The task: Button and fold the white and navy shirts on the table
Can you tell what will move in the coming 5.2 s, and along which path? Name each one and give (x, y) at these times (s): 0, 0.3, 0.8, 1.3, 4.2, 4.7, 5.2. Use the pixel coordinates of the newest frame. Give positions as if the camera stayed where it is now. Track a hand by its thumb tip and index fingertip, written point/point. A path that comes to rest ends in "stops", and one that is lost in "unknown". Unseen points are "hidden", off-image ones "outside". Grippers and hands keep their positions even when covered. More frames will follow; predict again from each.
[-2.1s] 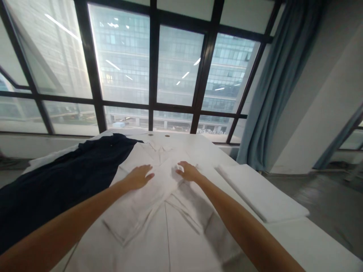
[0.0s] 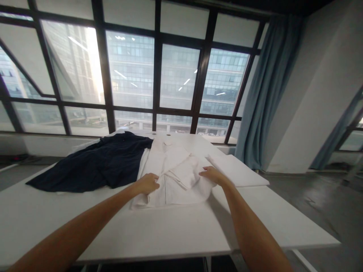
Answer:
white shirt: (172, 175) (168, 173) (164, 175) (167, 175) (168, 180) (167, 184) (167, 181)
left hand: (157, 185)/(158, 180) (160, 182)/(162, 177) (157, 186)/(163, 184) (164, 177)/(163, 179) unknown
right hand: (201, 174)/(199, 173) (192, 171)/(188, 166) (172, 189)/(166, 186) (175, 184)/(170, 180) (161, 210)/(158, 202) (170, 228)/(164, 214) (161, 218)/(153, 190)

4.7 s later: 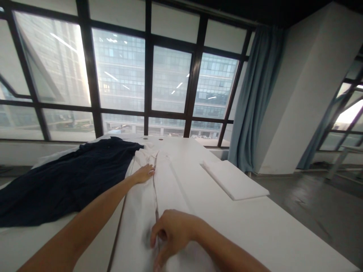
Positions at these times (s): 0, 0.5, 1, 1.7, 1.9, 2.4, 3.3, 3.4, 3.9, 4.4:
white shirt: (157, 202) (156, 198) (156, 197) (157, 194) (157, 191) (158, 191) (157, 184) (156, 181) (155, 194) (154, 199)
left hand: (155, 174)/(155, 170) (155, 173)/(155, 169) (158, 171)/(155, 170) (148, 164)/(147, 159) (150, 165)/(149, 159) (150, 163)/(149, 158) (145, 139)/(143, 137) (144, 135)/(140, 132) (149, 192)/(151, 183) (147, 235)/(155, 210)
right hand: outside/(149, 252) (143, 264)/(136, 217) (143, 240)/(143, 204) (163, 167)/(164, 161) (159, 164)/(161, 158) (161, 161)/(165, 157) (171, 142)/(171, 140) (170, 139)/(173, 135) (164, 186)/(163, 178) (167, 193)/(165, 190)

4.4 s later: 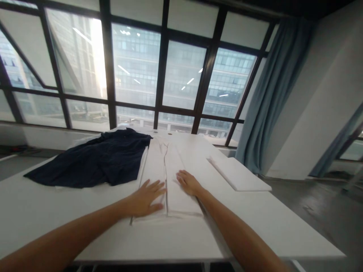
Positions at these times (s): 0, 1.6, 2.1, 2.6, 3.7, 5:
white shirt: (166, 180) (163, 168) (164, 172) (163, 176) (162, 176) (162, 187)
left hand: (162, 203)/(167, 188) (147, 154)/(147, 162) (148, 148)/(148, 150) (147, 157)/(142, 151) (143, 187)/(142, 178) (159, 165)/(156, 160)
right hand: (177, 177)/(175, 175) (180, 158)/(184, 162) (179, 154)/(178, 154) (179, 160)/(183, 158) (183, 188)/(185, 173) (166, 166)/(169, 161)

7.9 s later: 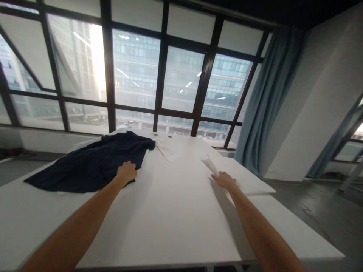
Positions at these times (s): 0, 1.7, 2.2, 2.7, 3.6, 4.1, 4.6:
navy short-sleeved shirt: (98, 162) (158, 202) (158, 199) (159, 197) (163, 173) (161, 186) (162, 186)
left hand: (136, 170)/(135, 169) (154, 176)/(153, 170) (116, 151)/(116, 153) (133, 154)/(133, 155) unknown
right hand: (212, 174)/(219, 173) (196, 172)/(198, 170) (206, 164)/(209, 166) (193, 163)/(194, 164) (184, 137)/(185, 137) (190, 159)/(193, 160) (196, 161)/(199, 163)

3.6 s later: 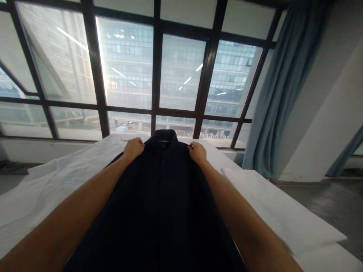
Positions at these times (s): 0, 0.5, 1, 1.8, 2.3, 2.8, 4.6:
navy short-sleeved shirt: (160, 208) (159, 227) (160, 227) outside outside outside (156, 245)
right hand: (189, 147)/(189, 147) (197, 178)/(201, 178) (207, 181)/(210, 182) outside outside outside/(215, 246) (275, 233)/(248, 240)

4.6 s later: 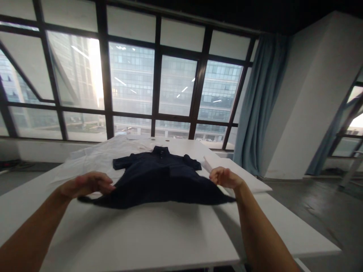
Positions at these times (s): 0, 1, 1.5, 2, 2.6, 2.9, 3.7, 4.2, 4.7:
navy short-sleeved shirt: (159, 180) (162, 200) (161, 187) (159, 192) (161, 203) (160, 196) (160, 190) (160, 187) (160, 188)
right hand: (213, 166)/(206, 177) (194, 172)/(197, 177) (195, 163)/(192, 162) (198, 165)/(199, 165) (178, 170)/(179, 166) (172, 160)/(174, 160) (174, 155)/(172, 155) (172, 150)/(174, 157) (173, 153)/(171, 152)

